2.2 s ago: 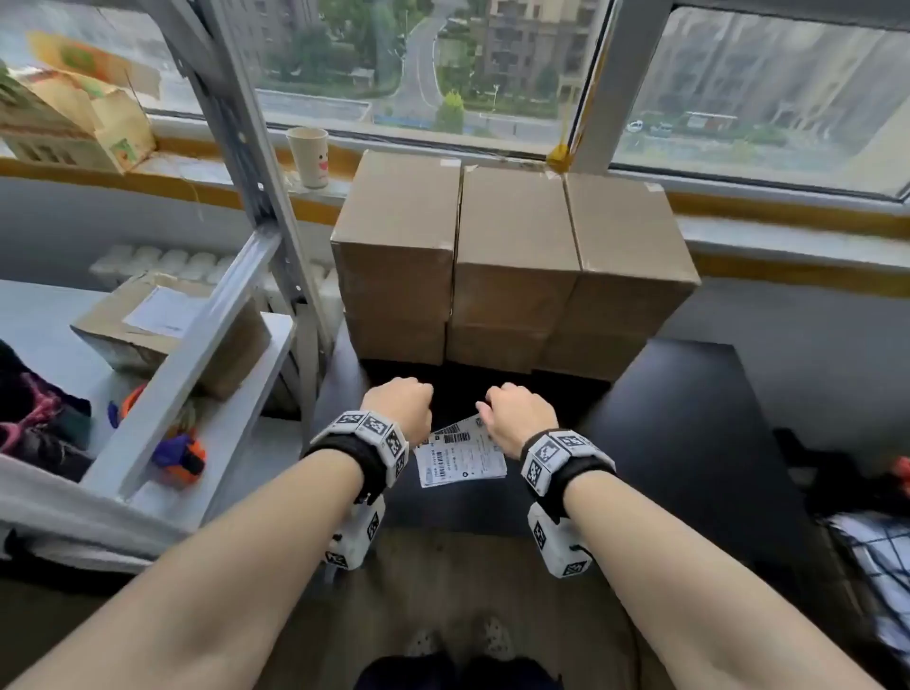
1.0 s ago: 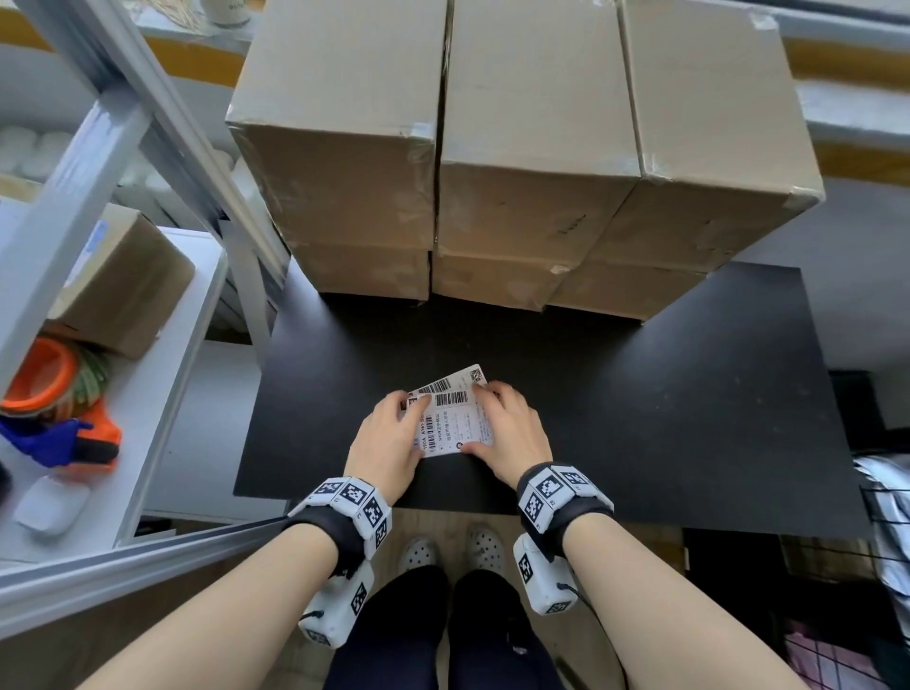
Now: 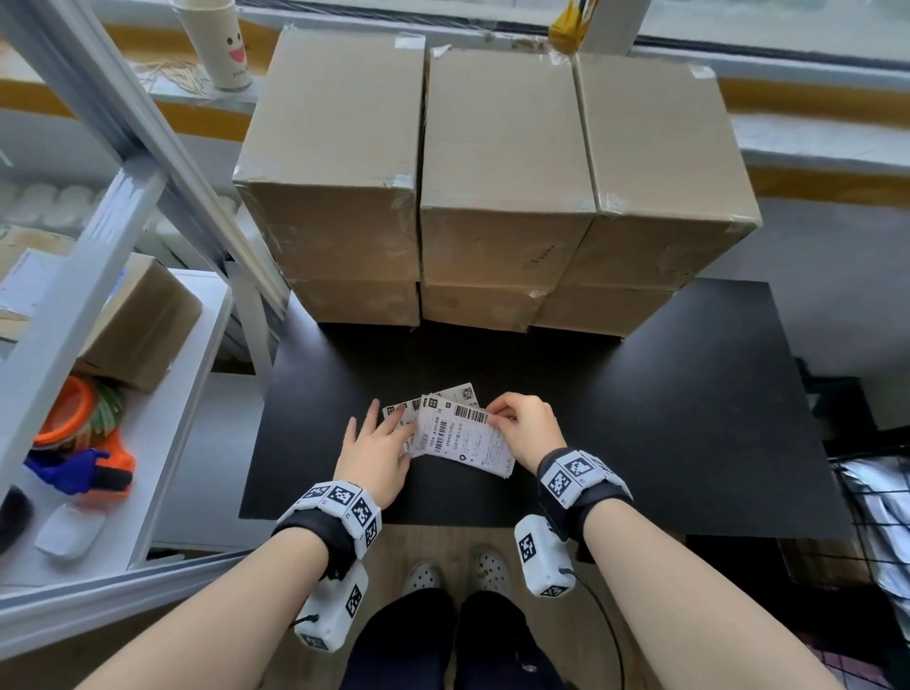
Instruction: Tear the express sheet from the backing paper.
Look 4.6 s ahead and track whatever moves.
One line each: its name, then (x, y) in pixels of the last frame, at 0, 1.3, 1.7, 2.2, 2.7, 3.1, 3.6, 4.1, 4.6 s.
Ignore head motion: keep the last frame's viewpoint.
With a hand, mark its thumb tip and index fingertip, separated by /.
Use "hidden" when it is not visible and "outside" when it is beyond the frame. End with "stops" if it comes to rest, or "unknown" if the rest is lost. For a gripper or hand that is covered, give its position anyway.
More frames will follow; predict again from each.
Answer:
white printed express sheet: (464, 435) (467, 445) (468, 431) (469, 382) (473, 398) (465, 380) (470, 397) (477, 396) (470, 406)
left hand: (409, 446)/(418, 415) (437, 423)/(439, 408) (443, 429)/(440, 428) (455, 441)/(457, 425) (437, 422)/(451, 417) (442, 417)/(456, 412) (444, 408)/(469, 415) (456, 427)/(462, 426) (455, 438)/(454, 435)
right hand: (490, 414)/(484, 413) (469, 417)/(462, 391) (460, 397)/(460, 392) (494, 347)/(495, 341) (493, 379)/(501, 360) (449, 432)/(449, 393) (464, 423)/(456, 404) (461, 435)/(459, 420) (474, 429)/(467, 434)

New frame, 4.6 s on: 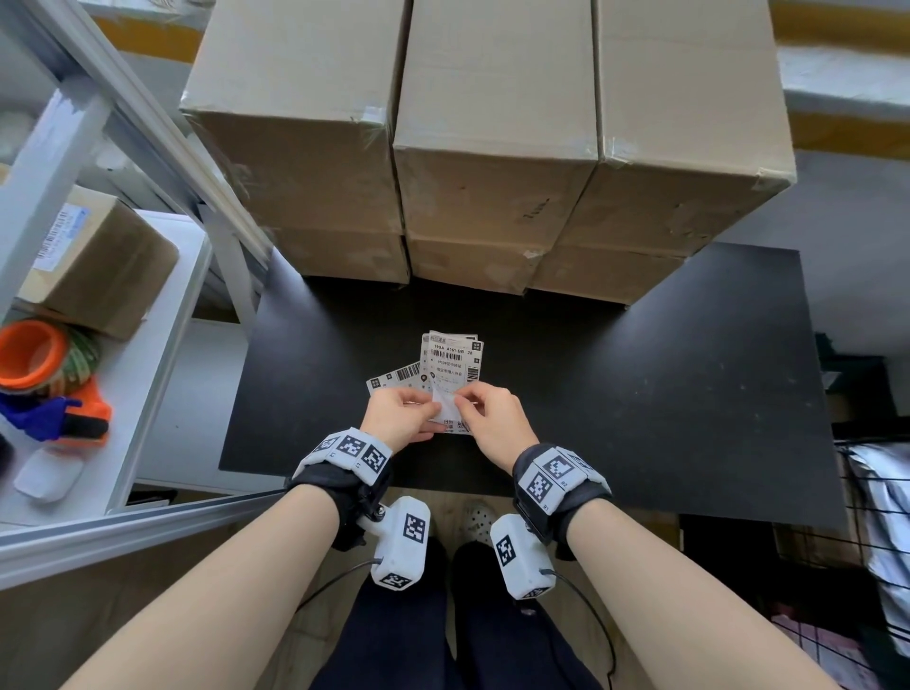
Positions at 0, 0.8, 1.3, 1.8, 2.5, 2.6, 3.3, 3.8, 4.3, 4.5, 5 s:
white printed express sheet: (454, 373) (463, 380) (528, 368) (482, 311) (462, 325) (460, 325) (470, 309) (460, 324) (469, 343) (469, 335) (470, 332)
white printed express sheet: hidden hidden hidden hidden hidden hidden hidden hidden (439, 364) (418, 364) (435, 395)
left hand: (437, 405)/(437, 400) (459, 418)/(463, 404) (452, 424)/(473, 402) (477, 285)/(483, 326) (418, 284)/(429, 292) (415, 279)/(424, 281) (455, 363)/(461, 346) (451, 342)/(454, 334) (428, 368)/(435, 358) (401, 391)/(406, 380) (445, 346)/(448, 351)
right hand: (457, 396)/(449, 400) (437, 387)/(450, 381) (540, 370)/(535, 366) (510, 345)/(491, 327) (492, 311)/(497, 279) (493, 317)/(491, 300) (495, 320)/(505, 303) (447, 352)/(456, 327) (481, 334)/(477, 353) (494, 333)/(497, 356) (494, 325)/(487, 320)

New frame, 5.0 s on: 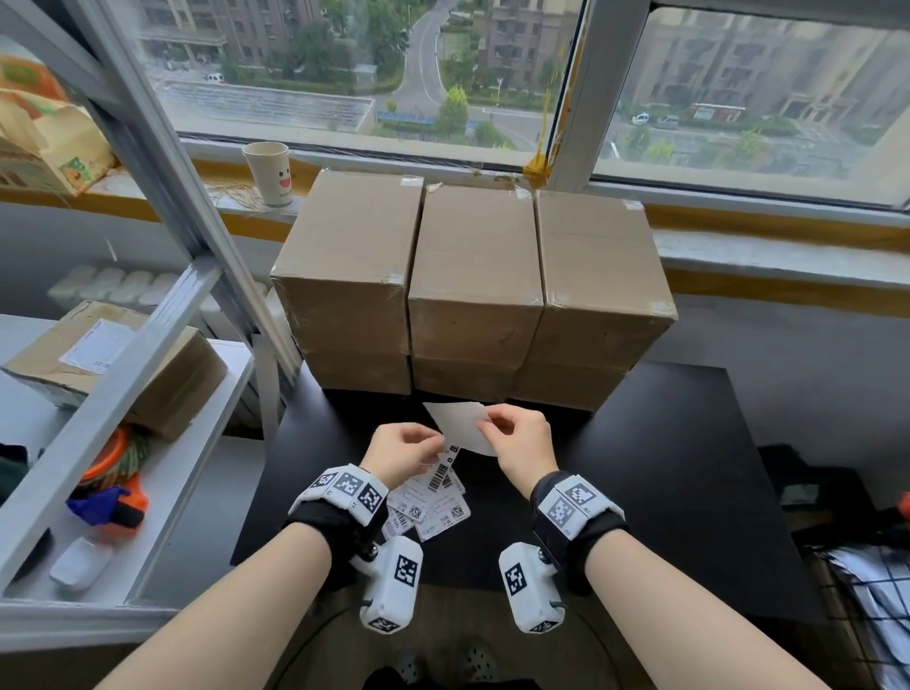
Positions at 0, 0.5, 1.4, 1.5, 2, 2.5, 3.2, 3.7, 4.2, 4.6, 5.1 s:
white printed express sheet: (461, 425) (469, 424) (447, 432) (449, 433) (454, 409) (451, 425) (457, 426) (453, 422) (457, 410) (476, 424) (489, 440)
translucent backing paper: hidden hidden hidden hidden hidden hidden hidden hidden (439, 428) (431, 434) (413, 461)
left hand: (441, 437)/(443, 441) (472, 386)/(464, 400) (449, 395)/(451, 400) (454, 401)/(456, 401) (457, 414)/(458, 397) (453, 398)/(452, 386) (441, 392)/(447, 397) (451, 388)/(454, 394) (434, 402)/(437, 407) (404, 438)/(404, 435) (369, 484)/(369, 480)
right hand: (479, 420)/(473, 416) (469, 407)/(462, 399) (459, 408)/(445, 402) (459, 408)/(447, 402) (457, 405)/(445, 409) (456, 413)/(446, 407) (453, 413)/(454, 401) (450, 396)/(447, 397) (472, 396)/(463, 400) (501, 412)/(493, 413) (531, 425)/(525, 425)

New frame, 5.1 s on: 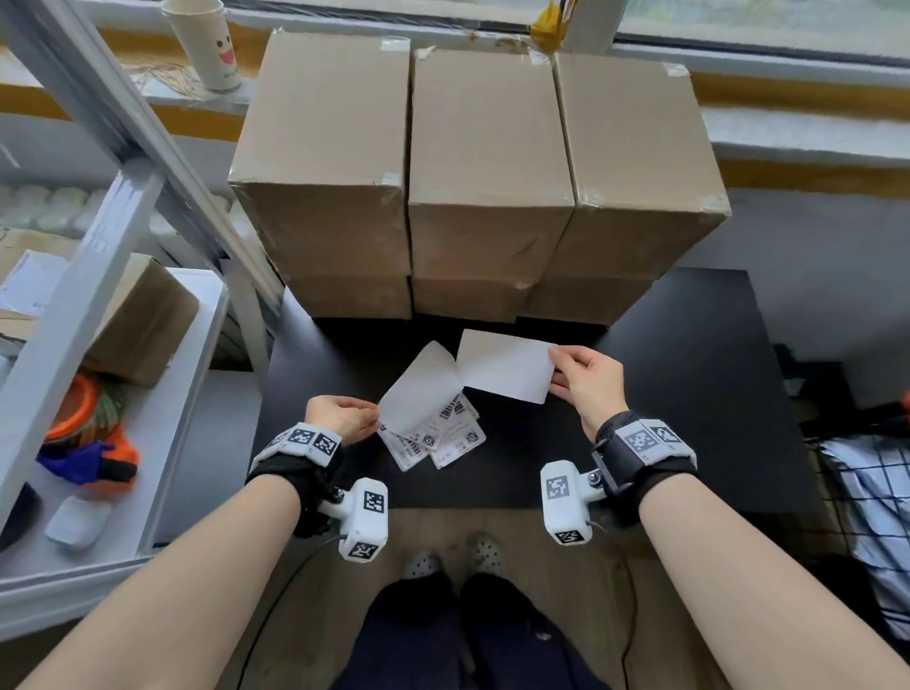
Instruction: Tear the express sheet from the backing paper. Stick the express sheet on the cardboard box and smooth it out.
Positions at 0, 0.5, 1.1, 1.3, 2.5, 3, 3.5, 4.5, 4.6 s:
white printed express sheet: (506, 366) (515, 371) (507, 364) (516, 343) (669, 115) (648, 124) (647, 127) (636, 135) (637, 136)
left hand: (377, 418)/(378, 414) (383, 399)/(377, 405) (498, 301)/(488, 329) (484, 324)/(490, 332) (631, 125)/(622, 132) (630, 129)/(615, 126) (628, 132)/(611, 110) (642, 155)/(625, 86) (642, 169)/(624, 89)
right hand: (553, 348)/(545, 348) (539, 349)/(532, 352) (517, 338)/(512, 332) (505, 358)/(505, 350) (700, 136)/(687, 145) (668, 132)/(670, 137) (661, 137)/(673, 142) (644, 137)/(648, 88) (640, 144)/(647, 88)

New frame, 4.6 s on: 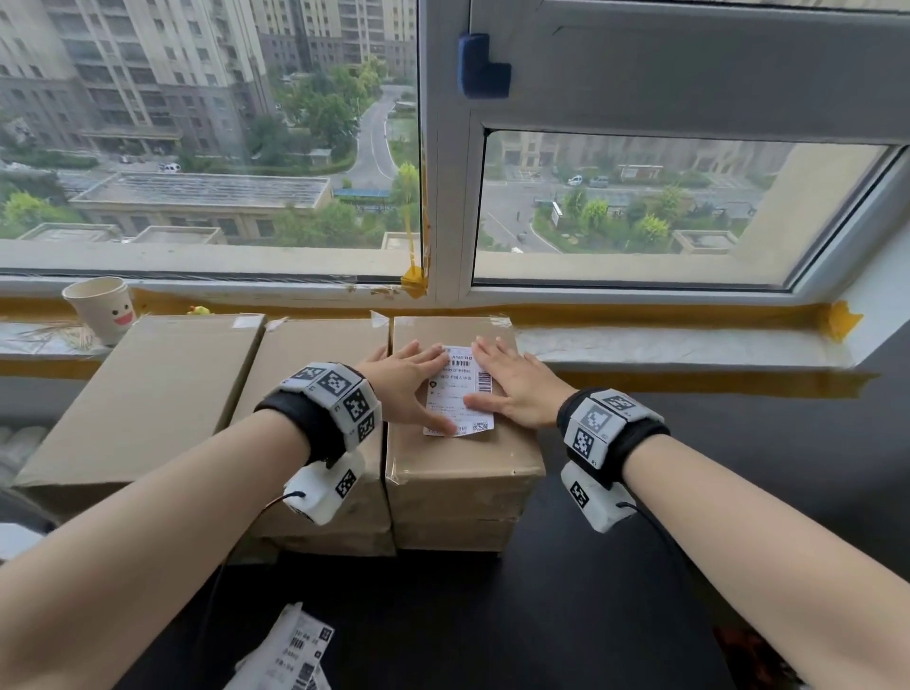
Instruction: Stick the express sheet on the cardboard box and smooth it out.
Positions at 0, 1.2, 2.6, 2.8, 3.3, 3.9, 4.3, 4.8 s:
white printed express sheet: (459, 390) (462, 397) (468, 388) (468, 383) (466, 391) (472, 398) (472, 398) (621, 387)
brown cardboard box: (462, 417) (462, 417) (462, 417) (462, 417) (462, 417) (469, 417) (477, 422) (613, 404)
left hand: (459, 426)/(448, 347) (434, 433)/(413, 395) (473, 437)/(464, 359) (473, 422)/(462, 344) (449, 431)/(452, 345) (429, 441)/(387, 349) (449, 436)/(397, 396) (579, 439)/(546, 374)
right hand: (463, 398)/(474, 342) (496, 442)/(513, 423) (476, 383)/(470, 348) (471, 382)/(471, 338) (492, 437)/(488, 351) (497, 441)/(511, 375) (513, 441)/(517, 409) (672, 438)/(660, 400)

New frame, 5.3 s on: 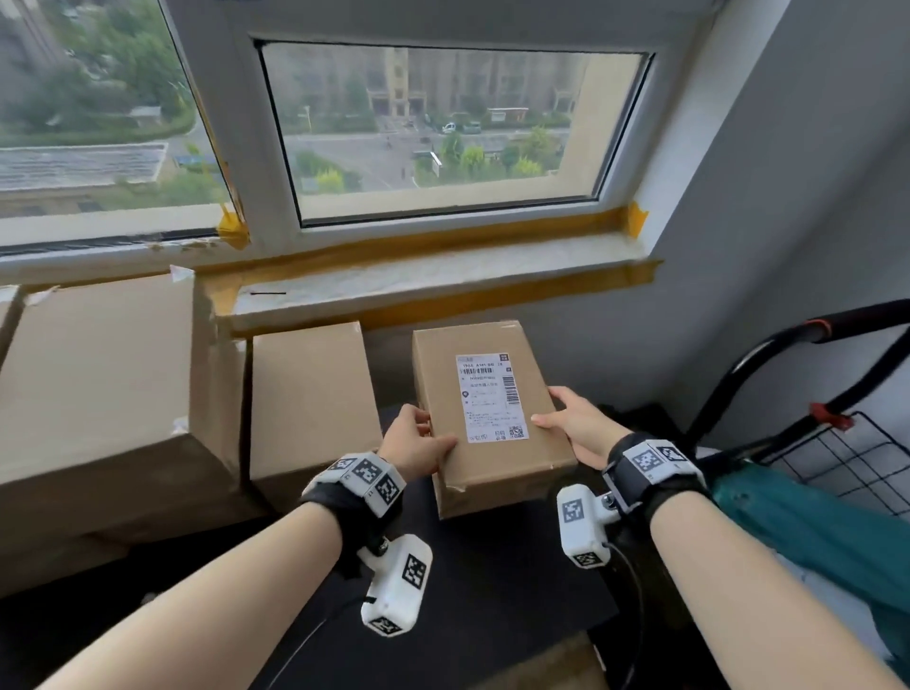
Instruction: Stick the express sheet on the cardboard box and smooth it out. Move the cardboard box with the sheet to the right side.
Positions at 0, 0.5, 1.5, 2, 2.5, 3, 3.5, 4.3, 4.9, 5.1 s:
white printed express sheet: (492, 397) (462, 383) (460, 375) stops
white printed express sheet: (176, 636) (176, 636) (176, 636) (176, 636) (176, 636) (167, 640) (82, 663) (61, 648) (63, 633) (61, 653)
translucent backing paper: (133, 641) (133, 641) (133, 641) (133, 641) outside outside outside stops
brown cardboard box: (491, 415) (463, 401) (464, 387) stops
left hand: (454, 436)/(432, 420) (426, 438)/(415, 411) (319, 480)/(334, 447) outside/(111, 673) outside outside outside outside outside/(13, 649) outside/(13, 644)
right hand: (532, 420)/(537, 394) (503, 412)/(504, 382) (366, 439)/(369, 403) (183, 642)/(187, 606) outside outside outside (81, 608)/(72, 611) (44, 622)/(14, 635) (43, 626)/(17, 631)

